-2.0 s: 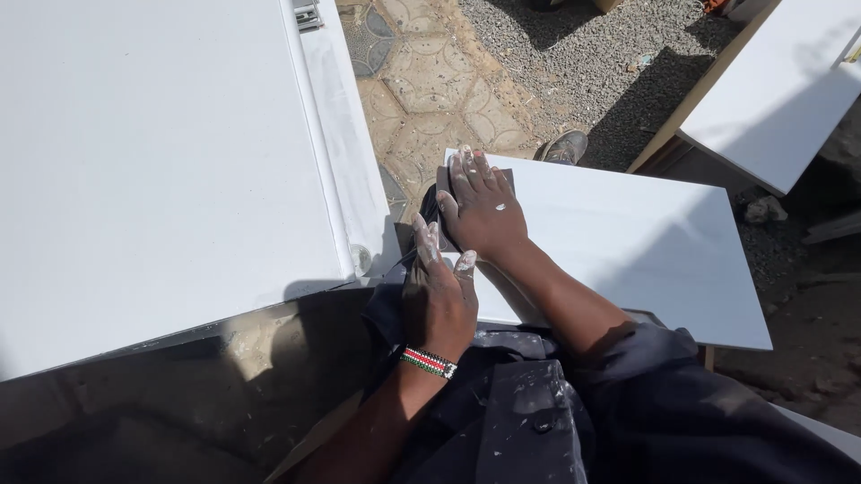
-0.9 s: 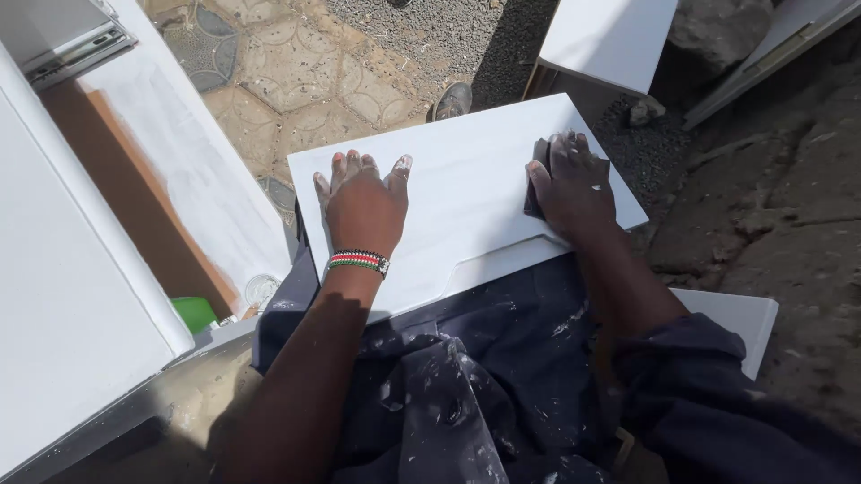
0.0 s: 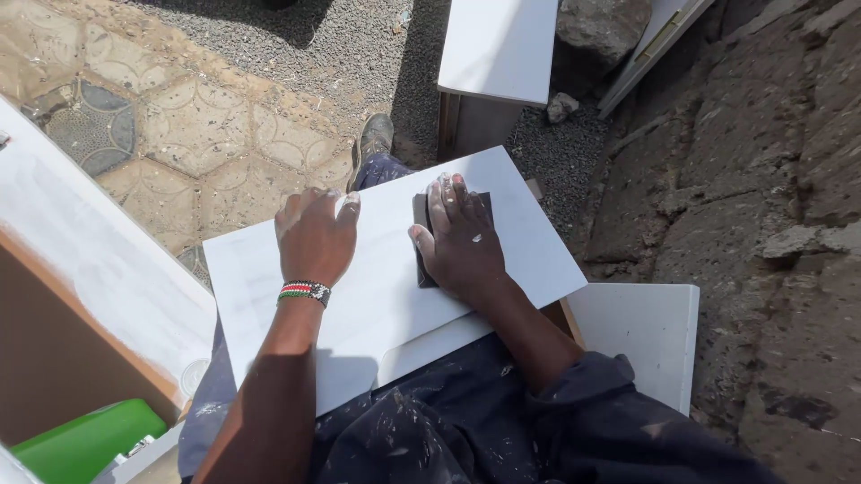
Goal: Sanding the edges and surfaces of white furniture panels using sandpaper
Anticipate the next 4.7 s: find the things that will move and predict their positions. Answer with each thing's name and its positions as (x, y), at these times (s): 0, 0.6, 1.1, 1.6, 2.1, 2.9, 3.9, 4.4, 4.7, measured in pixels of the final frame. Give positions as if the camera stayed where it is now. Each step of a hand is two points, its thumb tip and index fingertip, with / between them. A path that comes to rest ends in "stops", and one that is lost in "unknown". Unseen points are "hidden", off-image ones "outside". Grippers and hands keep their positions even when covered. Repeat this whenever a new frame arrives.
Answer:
white panel with recessed handle notch: (393, 272) (382, 285) (409, 273) (412, 267) (396, 289) (401, 240) (393, 254) (379, 242) (374, 241)
dark sandpaper sheet: (453, 238) (487, 185) (316, 256) (403, 301) (489, 286) (523, 262) (521, 266) (524, 246) (500, 283)
left hand: (357, 192)/(338, 194) (142, 196)/(191, 182) (175, 237)/(180, 228) (333, 255)/(298, 225) (398, 383)/(410, 323) (418, 266)/(412, 271) (437, 340)/(461, 284) (445, 335)/(426, 267) (442, 332)/(424, 263)
right hand: (410, 227)/(432, 189) (456, 171)/(483, 144) (263, 257)/(282, 214) (356, 304)/(360, 258) (443, 308)/(463, 254) (536, 290)/(535, 263) (504, 278)/(495, 251) (485, 277)/(474, 263) (457, 322)/(448, 308)

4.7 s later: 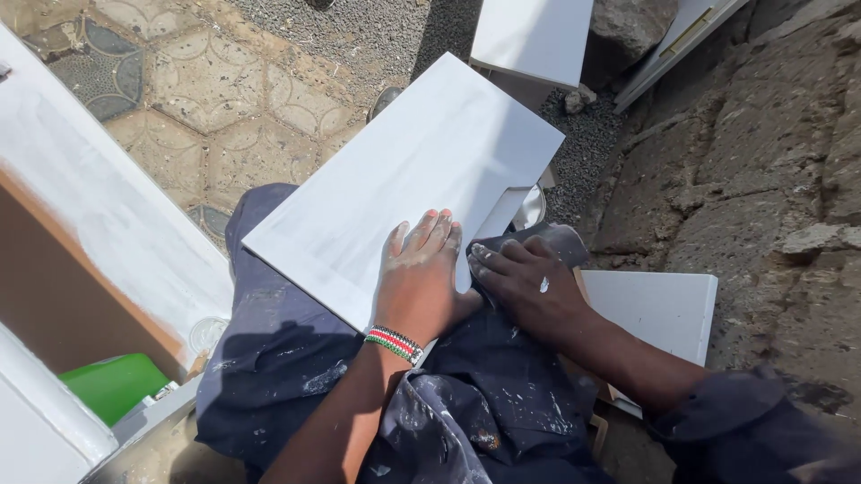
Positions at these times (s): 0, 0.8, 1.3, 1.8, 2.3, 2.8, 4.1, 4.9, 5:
white panel with recessed handle notch: (410, 198) (415, 183) (416, 185) (412, 183) (407, 167) (409, 165) (415, 168) (428, 189) (428, 188)
dark sandpaper sheet: (529, 253) (508, 210) (513, 213) (529, 190) (513, 225) (515, 218) (517, 247) (567, 279) (569, 278)
left hand: (472, 294)/(458, 224) (482, 258)/(469, 208) (485, 264)/(471, 206) (484, 266)/(471, 205) (460, 240)/(464, 208) (444, 239)/(461, 201) (475, 255)/(465, 204) (473, 298)/(474, 236) (476, 298)/(476, 236)
right hand: (482, 288)/(473, 275) (489, 249)/(489, 201) (496, 245)/(490, 210) (516, 208)/(508, 184) (501, 244)/(477, 215) (495, 224)/(476, 204) (503, 265)/(487, 254) (555, 251)/(558, 242) (564, 247)/(550, 229)

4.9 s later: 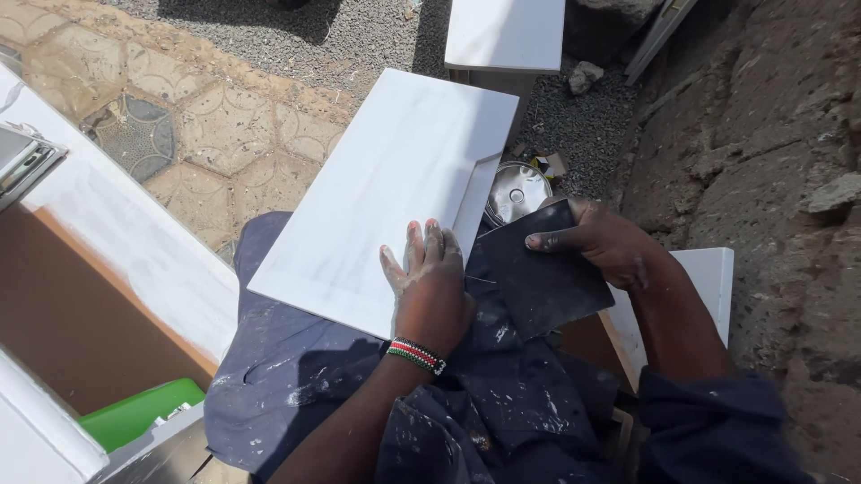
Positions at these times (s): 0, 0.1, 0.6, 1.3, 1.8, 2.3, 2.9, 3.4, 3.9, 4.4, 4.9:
white panel with recessed handle notch: (394, 198) (394, 197) (400, 189) (399, 183) (402, 171) (409, 172) stops
dark sandpaper sheet: (543, 269) (546, 268) (521, 255) (508, 230) (497, 221) (493, 215) (498, 188) (494, 208) (494, 214) (492, 215) (503, 214)
left hand: (452, 298)/(448, 237) (455, 298)/(451, 237) (472, 284)/(468, 230) (469, 237)/(454, 213) (452, 236)/(455, 206) stops
right hand: (525, 243)/(532, 233) (534, 237)/(523, 220) (504, 243)/(498, 239) (470, 227)/(490, 233) (468, 224)/(483, 226) (466, 217)/(482, 214) (474, 191)/(487, 187) (472, 216)/(495, 201) (471, 220)/(485, 216) (467, 221)/(482, 221) (487, 222)/(500, 212)

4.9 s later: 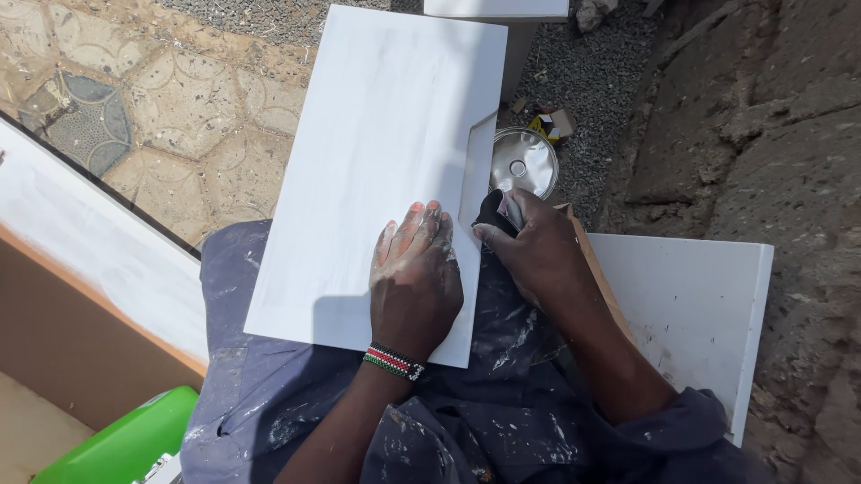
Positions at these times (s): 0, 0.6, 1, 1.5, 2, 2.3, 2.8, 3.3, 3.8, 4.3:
white panel with recessed handle notch: (386, 175) (378, 175) (375, 177) (371, 184) (369, 190) (367, 190) (378, 181) (390, 179) (394, 173) (395, 172)
dark sandpaper sheet: (499, 216) (494, 227) (499, 234) (504, 238) (494, 230) (500, 241) (482, 222) (516, 238) (486, 217) (499, 235)
right hand: (482, 228)/(497, 213) (468, 251)/(480, 243) (480, 239)/(471, 236) (493, 241)/(488, 235) (480, 232)/(479, 223) (481, 244)/(480, 232) (472, 230)/(476, 219) (490, 231)/(487, 228) (462, 224)/(484, 228) (476, 242)/(495, 243)

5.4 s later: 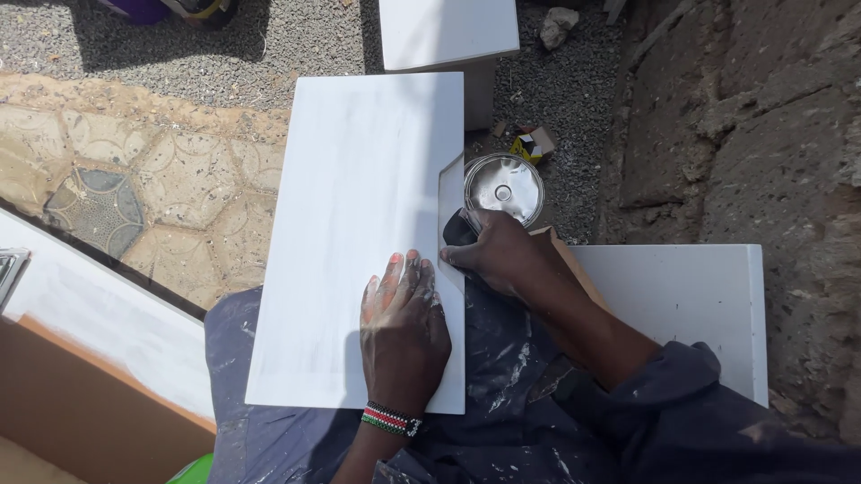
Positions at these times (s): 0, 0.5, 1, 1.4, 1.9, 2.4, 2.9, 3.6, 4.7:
white panel with recessed handle notch: (367, 234) (366, 233) (370, 231) (370, 231) (386, 198) (392, 188) (389, 190) (389, 196) (387, 204)
dark sandpaper sheet: (463, 235) (474, 244) (473, 214) (476, 202) (491, 212) (493, 208) (497, 192) (561, 126) (507, 177)
left hand: (427, 304)/(433, 264) (427, 303)/(431, 263) (429, 300)/(433, 263) (432, 302)/(431, 260) (466, 295)/(439, 246) (493, 293)/(438, 235) (486, 301)/(446, 234) (484, 311)/(437, 236) (486, 303)/(447, 233)
right hand: (442, 254)/(453, 241) (451, 266)/(475, 222) (448, 226)/(481, 222) (449, 210)/(475, 183) (465, 218)/(481, 216) (469, 216)/(490, 220) (468, 197)/(488, 189) (534, 128)/(570, 129) (479, 180)/(502, 183)

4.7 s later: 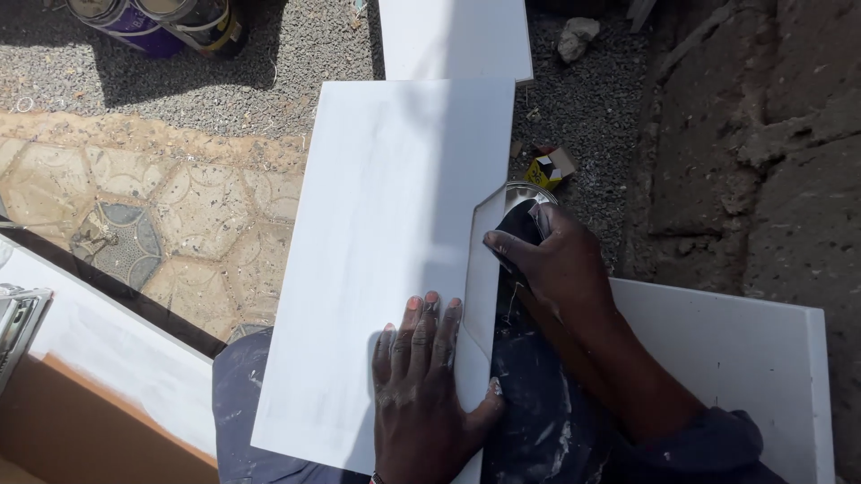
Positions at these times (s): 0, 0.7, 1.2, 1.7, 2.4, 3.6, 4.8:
white panel with recessed handle notch: (389, 269) (366, 321) (349, 367) (343, 367) (336, 363) (343, 358) (345, 350)
dark sandpaper sheet: (521, 230) (612, 281) (519, 366) (521, 377) (508, 360) (515, 358) (568, 346)
left hand: (499, 378)/(454, 302) (415, 388)/(427, 360) (429, 409)/(427, 368) (412, 345)/(407, 361) (417, 339)/(406, 344) (427, 335)/(408, 339) (429, 338)/(411, 326)
right hand: (490, 235)/(516, 235) (601, 286)/(616, 261) (516, 382)/(507, 344) (490, 386)/(476, 358) (479, 375)/(483, 353) (489, 370)/(489, 348) (541, 343)/(553, 336)

